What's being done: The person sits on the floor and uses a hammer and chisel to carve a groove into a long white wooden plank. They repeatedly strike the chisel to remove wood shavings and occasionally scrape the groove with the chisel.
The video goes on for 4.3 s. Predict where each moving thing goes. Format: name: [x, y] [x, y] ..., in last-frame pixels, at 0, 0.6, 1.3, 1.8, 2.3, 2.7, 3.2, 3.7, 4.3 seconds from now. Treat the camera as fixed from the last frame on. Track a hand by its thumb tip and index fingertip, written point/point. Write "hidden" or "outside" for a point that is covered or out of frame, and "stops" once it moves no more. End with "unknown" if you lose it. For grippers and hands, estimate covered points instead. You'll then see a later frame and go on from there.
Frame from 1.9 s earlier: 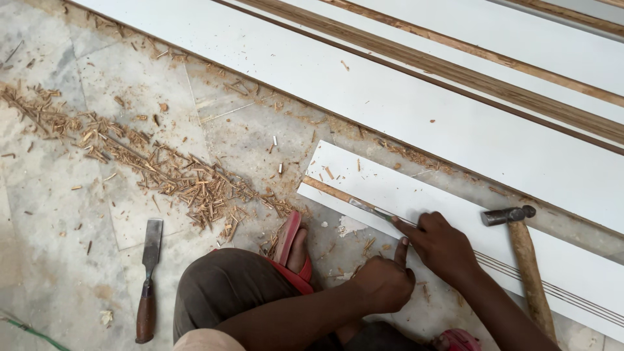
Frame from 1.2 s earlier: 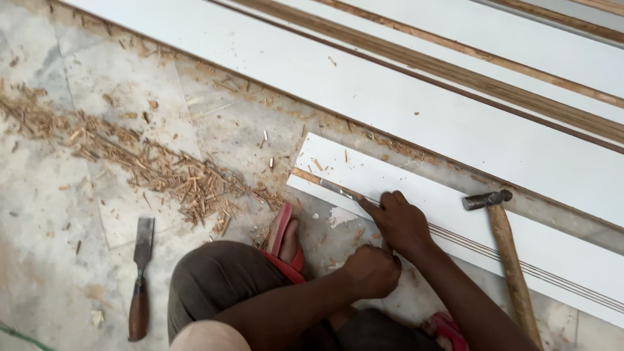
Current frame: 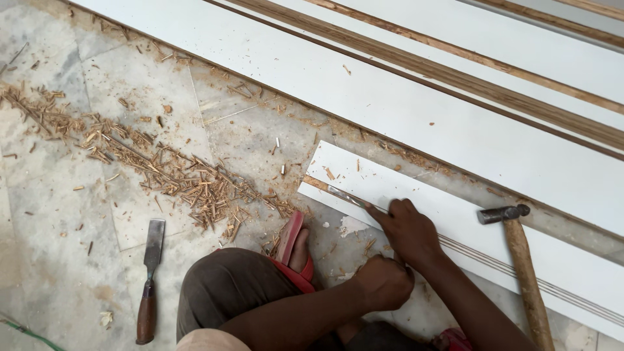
narrow chisel with green neck and frayed wooden handle: [375, 208] [349, 199] [379, 209] [400, 219] [412, 228] [402, 219] [385, 214] [366, 211] [345, 200]
right hand: [389, 224]/[368, 204] [366, 210]/[345, 194] [404, 225]/[376, 208] [429, 236]/[400, 217] [437, 237]/[406, 219] [427, 235]/[402, 219] [410, 232]/[386, 214] [389, 224]/[364, 206] [366, 209]/[344, 195]

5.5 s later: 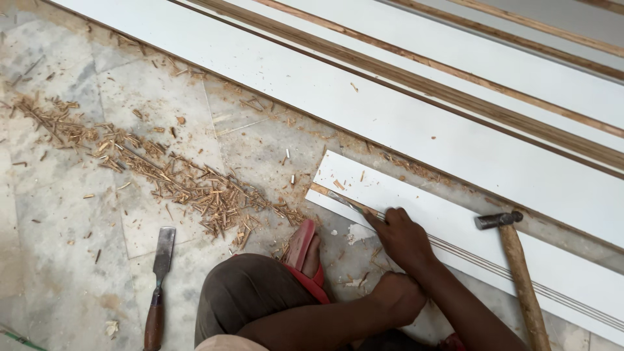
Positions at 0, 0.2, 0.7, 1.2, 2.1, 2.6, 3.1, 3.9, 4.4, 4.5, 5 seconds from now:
narrow chisel with green neck and frayed wooden handle: [370, 211] [348, 199] [353, 197] [472, 244] [464, 255] [426, 176] [421, 178] [440, 191] [460, 206] [460, 204] [465, 209]
ball-peen hammer with wooden handle: [518, 270] [518, 270] [518, 270] [518, 270] [518, 270] [568, 279] [555, 264] [537, 273] [534, 274] [538, 280] [482, 336]
left hand: [411, 306]/[413, 303] [427, 301]/[425, 299] [437, 304]/[438, 295] [430, 278]/[431, 267] [446, 247]/[459, 245] [443, 186]/[443, 175] [441, 186]/[440, 169] [462, 195]/[461, 187] [476, 219]/[485, 208] [476, 221]/[485, 208] [484, 228]/[481, 218]
right hand: [383, 230]/[365, 211] [362, 213]/[345, 196] [364, 208]/[355, 198] [476, 254]/[482, 239] [493, 283]/[507, 268] [543, 296]/[576, 293] [544, 285]/[566, 289] [512, 272]/[527, 266] [502, 276]/[507, 278] [504, 284]/[511, 282] [447, 348]/[458, 332]

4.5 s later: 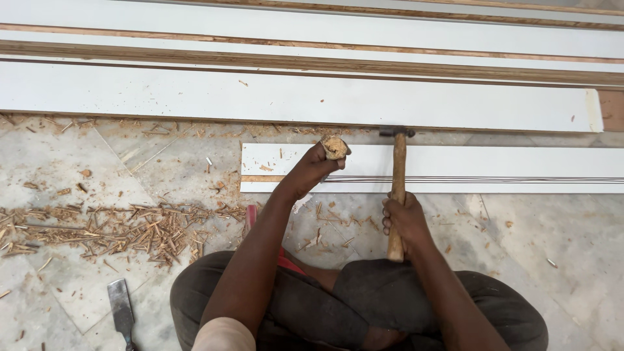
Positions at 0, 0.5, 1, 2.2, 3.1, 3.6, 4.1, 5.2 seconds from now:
narrow chisel with green neck and frayed wooden handle: [331, 156] [335, 158] [339, 158] [349, 159] [334, 157] [336, 156] [340, 159] [345, 160]
ball-peen hammer with wooden handle: [398, 184] [383, 237] [407, 233] outside [483, 228] [387, 209] [427, 200] [404, 230]
left hand: [345, 162]/[347, 152] [352, 165]/[348, 160] [354, 165]/[352, 157] [362, 170]/[359, 159] [350, 169]/[342, 157] [352, 164]/[347, 151] [349, 166]/[343, 146] [345, 174]/[354, 150]
right hand: [383, 200]/[388, 198] [368, 263]/[372, 249] [387, 271]/[394, 252] [453, 273]/[475, 253] [448, 280]/[459, 260] [384, 251]/[395, 234] [393, 249]/[403, 238] [385, 263]/[392, 252]

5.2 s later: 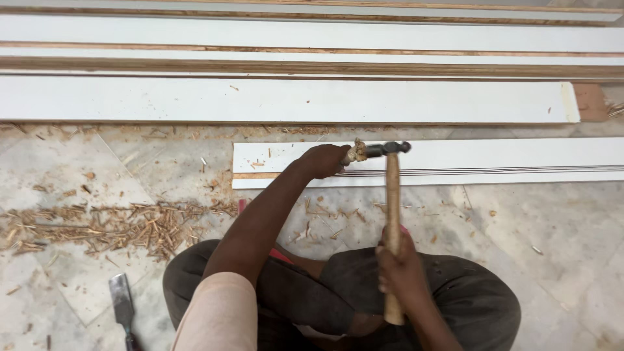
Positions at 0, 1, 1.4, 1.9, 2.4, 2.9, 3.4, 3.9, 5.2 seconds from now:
narrow chisel with green neck and frayed wooden handle: [341, 159] [285, 148] [262, 150] [304, 153] [304, 153] [313, 153] [326, 156] [331, 161] [296, 150]
ball-peen hammer with wooden handle: [393, 216] [414, 215] [398, 212] [396, 211] [385, 208] [468, 186] [450, 190] [380, 221] [383, 215]
left hand: [342, 172]/[350, 149] [296, 144]/[294, 143] [275, 151]/[272, 148] [315, 159]/[307, 147] [316, 161]/[307, 150] [322, 160]/[312, 153] [329, 165]/[327, 154] [332, 169]/[332, 162] [306, 159]/[297, 150]
right hand: [376, 248]/[383, 239] [399, 229]/[398, 230] [382, 225]/[382, 229] [380, 226]/[381, 228] [371, 231]/[373, 224] [401, 234]/[416, 227] [401, 233]/[412, 222] [373, 241]/[378, 236] [367, 239]/[369, 232]

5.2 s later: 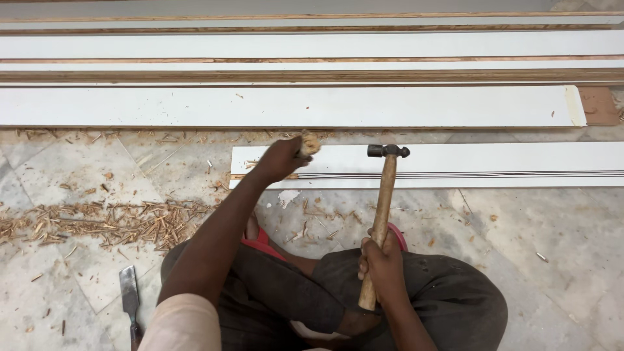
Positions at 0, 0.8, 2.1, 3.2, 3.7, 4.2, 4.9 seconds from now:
narrow chisel with green neck and frayed wooden handle: [300, 154] [322, 157] [301, 169] [320, 158] [325, 161] [332, 177] [328, 167]
ball-peen hammer with wooden handle: [381, 216] [408, 205] [371, 219] [416, 189] [393, 198] [388, 206] [408, 196]
left hand: [310, 162]/[302, 153] [326, 165]/[323, 154] [302, 168]/[306, 166] [322, 166]/[324, 147] [329, 166]/[328, 157] [339, 182]/[340, 179] [333, 168]/[335, 164]
right hand: [364, 239]/[367, 233] [381, 235]/[385, 230] [358, 241]/[361, 238] [385, 227]/[389, 220] [368, 232]/[373, 220] [372, 233]/[373, 227] [380, 230]/[385, 225]

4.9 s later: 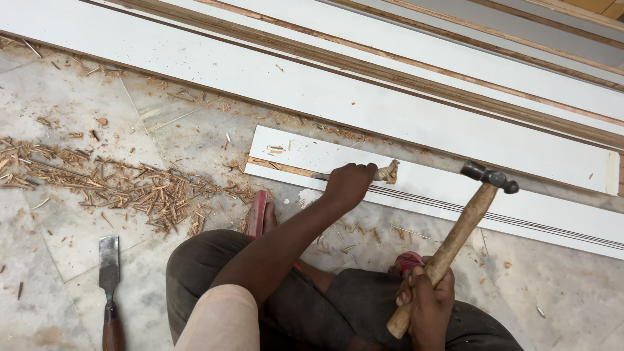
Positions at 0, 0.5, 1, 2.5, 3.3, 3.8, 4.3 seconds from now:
narrow chisel with green neck and frayed wooden handle: [359, 175] [357, 175] [362, 175] [271, 133] [267, 155] [289, 163] [296, 174]
ball-peen hammer with wooden handle: [455, 240] [412, 243] [439, 253] [409, 240] [403, 257] [396, 246] [401, 251]
left hand: [364, 179]/[367, 175] [365, 178]/[367, 174] [365, 177]/[368, 174] [278, 137]/[274, 134] [268, 148]/[265, 141] [306, 165]/[298, 158] [311, 170]/[304, 160]
right hand: [417, 268]/[422, 262] [395, 272]/[397, 262] [409, 277]/[413, 267] [396, 257]/[396, 259] [398, 261]/[391, 260] [391, 250]/[385, 249] [396, 251]/[393, 252]

